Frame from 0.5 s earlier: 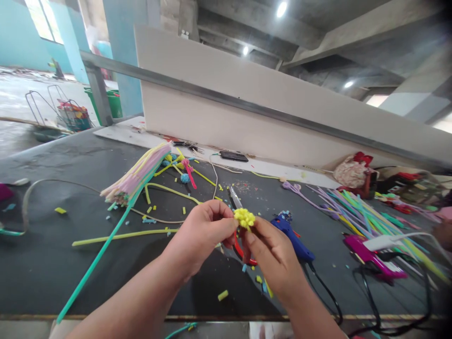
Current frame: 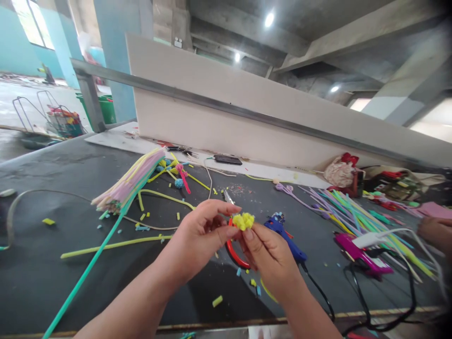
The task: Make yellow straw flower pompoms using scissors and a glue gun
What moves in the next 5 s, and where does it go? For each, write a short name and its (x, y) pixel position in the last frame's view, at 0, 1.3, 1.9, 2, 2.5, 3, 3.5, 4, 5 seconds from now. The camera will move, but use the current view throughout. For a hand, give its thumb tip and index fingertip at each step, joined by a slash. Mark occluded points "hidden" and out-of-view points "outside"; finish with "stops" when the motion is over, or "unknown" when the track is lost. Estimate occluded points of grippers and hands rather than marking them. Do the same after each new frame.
yellow pipe-cleaner flower pompom with stem: (243, 222) (243, 218) (252, 219) (251, 221) (239, 218) (241, 222) (241, 230) (243, 239) (246, 234)
left hand: (236, 228)/(238, 212) (252, 234)/(256, 243) (253, 221)/(242, 237) (253, 223)/(242, 238) (235, 223)/(233, 232) (237, 226)/(239, 235) (233, 227)/(227, 240) (238, 237)/(234, 247) (241, 235)/(234, 248)
right hand: (243, 230)/(237, 245) (241, 228)/(234, 254) (250, 232)/(250, 206) (249, 229)/(248, 212) (240, 223)/(234, 210) (243, 224)/(236, 212) (239, 242)/(241, 209) (235, 245)/(234, 221) (232, 249)/(236, 223)

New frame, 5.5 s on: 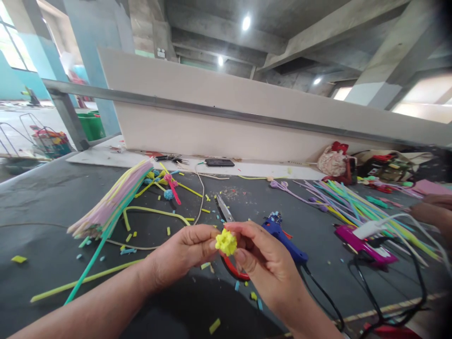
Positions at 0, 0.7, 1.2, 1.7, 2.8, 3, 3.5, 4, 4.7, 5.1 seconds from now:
yellow pipe-cleaner flower pompom with stem: (226, 242) (226, 239) (228, 246) (229, 250) (227, 250) (227, 252) (227, 264) (221, 260) (217, 255) (220, 241)
left hand: (223, 243)/(219, 257) (222, 238)/(219, 259) (224, 243)/(223, 261) (225, 249)/(216, 266) (225, 253)/(222, 269) (225, 253)/(222, 267) (221, 263)/(224, 273) (222, 256)/(216, 270) (226, 260)/(216, 264) (219, 243)/(223, 237)
right hand: (233, 251)/(226, 231) (233, 240)/(226, 234) (235, 250)/(226, 238) (237, 249)/(228, 245) (234, 244)/(233, 244) (236, 245)/(237, 250) (235, 254)/(237, 264) (236, 257)/(231, 261) (233, 259)/(225, 259) (233, 243)/(229, 247)

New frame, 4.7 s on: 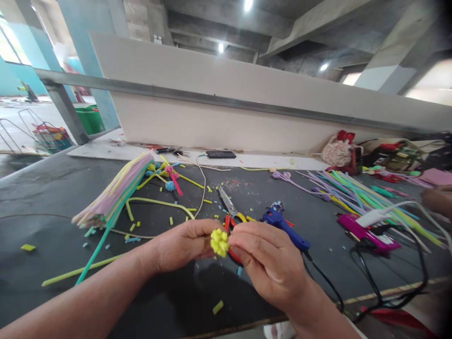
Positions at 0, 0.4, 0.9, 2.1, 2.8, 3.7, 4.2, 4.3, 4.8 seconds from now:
yellow pipe-cleaner flower pompom with stem: (220, 242) (222, 229) (218, 237) (220, 235) (219, 227) (227, 225) (230, 232) (229, 234) (225, 230)
left hand: (228, 246)/(219, 251) (221, 230)/(225, 226) (215, 236)/(217, 234) (214, 229)/(215, 238) (211, 215)/(215, 213) (217, 227)/(219, 229) (217, 231)/(218, 239) (216, 233)/(218, 241) (216, 238)/(217, 240)
right hand: (235, 246)/(228, 245) (235, 231)/(231, 235) (227, 235)/(224, 242) (228, 232)/(225, 236) (226, 225)/(225, 231) (226, 235)/(225, 218) (231, 229)/(231, 230) (229, 229)/(230, 231) (225, 226)/(227, 226)

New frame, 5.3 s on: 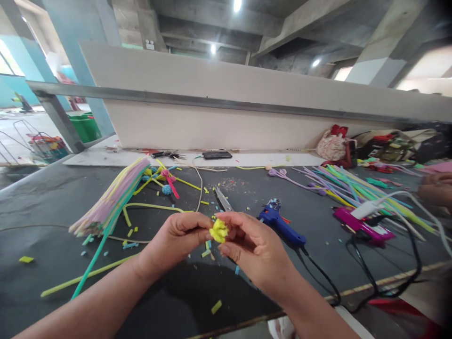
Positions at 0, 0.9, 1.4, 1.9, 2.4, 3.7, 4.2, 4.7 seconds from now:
yellow pipe-cleaner flower pompom with stem: (219, 231) (221, 233) (222, 228) (221, 229) (221, 231) (202, 202) (205, 196) (205, 194)
blue hot glue gun: (280, 224) (280, 224) (280, 224) (280, 224) (280, 224) hidden (279, 222) (300, 201)
left hand: (216, 235)/(215, 237) (214, 233)/(213, 251) (212, 236)/(221, 232) (219, 236)/(218, 233) (218, 235)/(210, 250) (200, 210)/(212, 219) (202, 206)/(210, 212) (205, 210)/(209, 218)
right hand: (220, 248)/(218, 218) (221, 242)/(215, 224) (221, 235)/(221, 221) (220, 243)/(219, 223) (220, 239)/(215, 225) (266, 206)/(260, 195) (285, 234)/(283, 215) (287, 209)/(289, 206)

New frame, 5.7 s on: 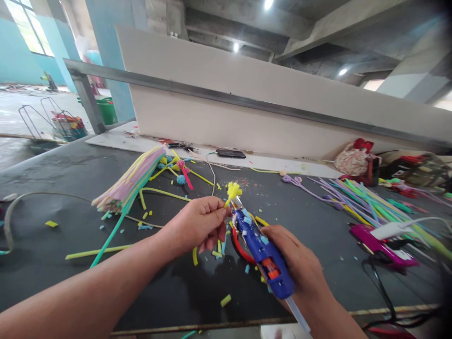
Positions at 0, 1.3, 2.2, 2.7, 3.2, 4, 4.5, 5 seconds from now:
yellow pipe-cleaner flower pompom with stem: (234, 191) (231, 195) (232, 197) (231, 197) (228, 192) (232, 200) (225, 188) (232, 193)
blue hot glue gun: (263, 251) (258, 249) (255, 242) (256, 243) (251, 243) (253, 243) (265, 252) (259, 248)
left hand: (235, 209)/(225, 224) (221, 214)/(216, 228) (212, 216)/(211, 222) (213, 211)/(215, 210) (214, 200)/(215, 207) (217, 207)/(218, 209) (225, 205)/(221, 207) (230, 208)/(224, 216)
right hand: (267, 254)/(260, 248) (262, 253)/(256, 245) (258, 248)/(254, 237) (260, 249)/(256, 244) (258, 253)/(253, 248) (259, 247)/(254, 247) (264, 255)/(261, 246) (260, 254)/(258, 250)

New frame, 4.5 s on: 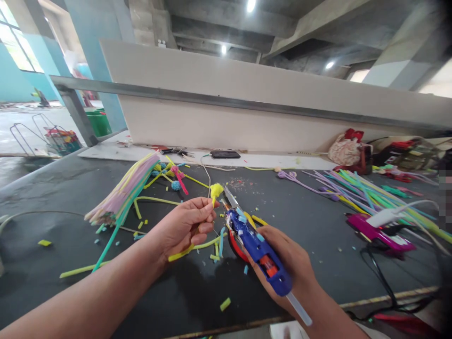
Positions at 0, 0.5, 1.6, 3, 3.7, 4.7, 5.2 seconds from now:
yellow pipe-cleaner flower pompom with stem: (216, 191) (223, 195) (221, 195) (221, 195) (222, 197) (226, 203) (225, 202)
blue hot glue gun: (259, 251) (253, 248) (255, 249) (276, 246) (271, 245) (275, 244) (281, 238)
left hand: (218, 207)/(214, 210) (222, 210)/(217, 219) (217, 216)/(214, 216) (217, 207)/(213, 211) (216, 209)/(213, 214) (218, 213)/(216, 219) (222, 213)/(214, 221)
right hand: (260, 255)/(255, 246) (256, 254)/(253, 250) (256, 253)/(254, 251) (261, 250)/(264, 249) (255, 248)/(265, 258) (256, 247)/(269, 263) (261, 241)/(265, 251)

